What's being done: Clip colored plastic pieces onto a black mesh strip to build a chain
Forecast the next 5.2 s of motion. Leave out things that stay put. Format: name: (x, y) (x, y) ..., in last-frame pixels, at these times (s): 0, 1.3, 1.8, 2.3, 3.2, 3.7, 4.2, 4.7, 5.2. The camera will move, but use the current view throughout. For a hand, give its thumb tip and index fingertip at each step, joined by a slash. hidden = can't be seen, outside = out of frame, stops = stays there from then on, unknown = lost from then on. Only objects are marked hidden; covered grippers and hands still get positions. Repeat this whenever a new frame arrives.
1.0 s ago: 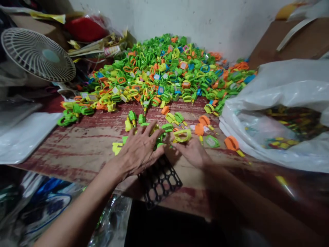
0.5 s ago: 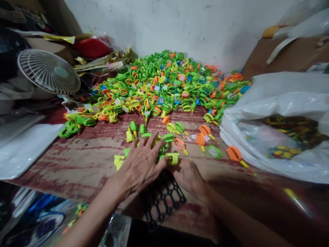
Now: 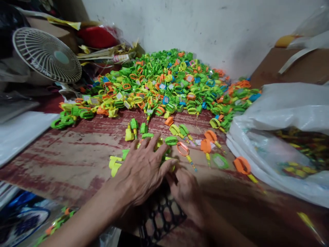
black mesh strip: (162, 214) (159, 208) (158, 206) (158, 204) (162, 199) (165, 201) (165, 201) (162, 205) (164, 197)
yellow plastic ring piece: (175, 130) (175, 130) (175, 130) (175, 130) (184, 200) (165, 197) (165, 207) (171, 203) (146, 206)
left hand: (171, 161)/(168, 152) (135, 199)/(133, 192) unknown
right hand: (167, 170)/(162, 168) (206, 157)/(205, 158) (185, 142)/(185, 147) (184, 133)/(183, 134) (164, 209)/(164, 204) (153, 207)/(154, 202) (154, 209)/(153, 203) (155, 208)/(157, 203) (153, 205)/(148, 211)

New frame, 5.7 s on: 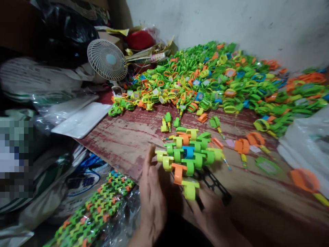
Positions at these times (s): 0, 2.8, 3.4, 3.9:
black mesh strip: (208, 184) (204, 196) (208, 195) (215, 188)
green plastic ring piece: (214, 122) (232, 174) (200, 182) (197, 177)
left hand: (154, 168)/(150, 149) (191, 189)/(191, 161) (190, 182)/(190, 164) (200, 175)/(193, 163)
right hand: (193, 192)/(184, 191) (209, 183)/(205, 186) (198, 186)/(188, 185) (192, 186)/(183, 180)

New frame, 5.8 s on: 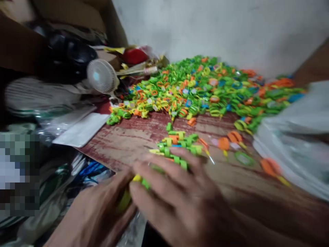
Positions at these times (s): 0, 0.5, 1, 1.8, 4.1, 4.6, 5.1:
yellow plastic ring piece: hidden hidden (199, 239) (212, 175) (194, 164) stops
green plastic ring piece: hidden hidden hidden outside hidden (206, 205) (229, 181)
right hand: (154, 202)/(138, 191) outside (218, 225)/(206, 224) (201, 175)/(198, 177) (221, 180)/(213, 175) (220, 222)/(209, 221) (223, 186)/(219, 187)

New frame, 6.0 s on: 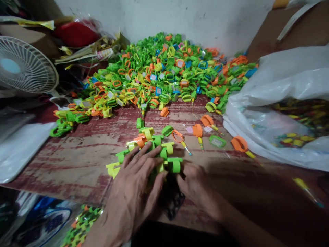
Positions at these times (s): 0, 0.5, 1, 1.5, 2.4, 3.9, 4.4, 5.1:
black mesh strip: (172, 198) (170, 199) (176, 191) (175, 191) (175, 195) hidden (167, 189) (167, 189)
orange plastic ring piece: (197, 130) (197, 130) (197, 130) (184, 153) (178, 157) hidden (179, 157) (179, 157)
green plastic ring piece: hidden hidden hidden hidden hidden hidden (210, 106) (178, 202)
green plastic ring piece: hidden hidden hidden hidden hidden (136, 100) (136, 100) outside
left hand: (161, 172)/(166, 165) (171, 164)/(175, 140) (170, 165)/(172, 141) (169, 164)/(172, 142) (170, 164)/(174, 138) (144, 116)/(135, 119) (137, 106)/(135, 109) outside/(133, 231)
right hand: (179, 171)/(172, 175) (181, 169)/(170, 164) (200, 142)/(198, 141) (178, 162)/(173, 159) (177, 164)/(168, 155) (192, 99)/(194, 103) (204, 119)/(206, 121) (165, 201)/(165, 195)

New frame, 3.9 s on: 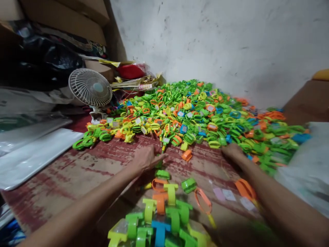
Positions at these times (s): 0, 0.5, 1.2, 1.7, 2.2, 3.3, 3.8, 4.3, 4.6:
green plastic ring piece: hidden (263, 181) outside outside outside outside stops
green plastic ring piece: (166, 139) (166, 139) outside outside outside outside outside outside outside
left hand: (165, 153)/(155, 153) (162, 142)/(158, 143) unknown
right hand: (220, 147)/(223, 152) (249, 193)/(250, 194) outside outside outside outside outside outside outside

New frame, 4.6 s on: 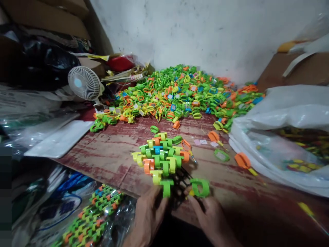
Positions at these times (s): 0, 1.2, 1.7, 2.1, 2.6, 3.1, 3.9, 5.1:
black mesh strip: (179, 188) hidden (182, 176) (177, 180) (171, 184) (171, 174) (178, 174) hidden
green plastic ring piece: (200, 187) (210, 171) (210, 171) (210, 171) (210, 171) (210, 171) (200, 180) (174, 179)
orange plastic ring piece: (214, 137) (214, 137) (214, 137) (203, 152) (182, 180) (179, 183) (169, 179) (169, 179)
right hand: (190, 196)/(185, 193) (221, 190)/(220, 196) (223, 146)/(225, 146) unknown

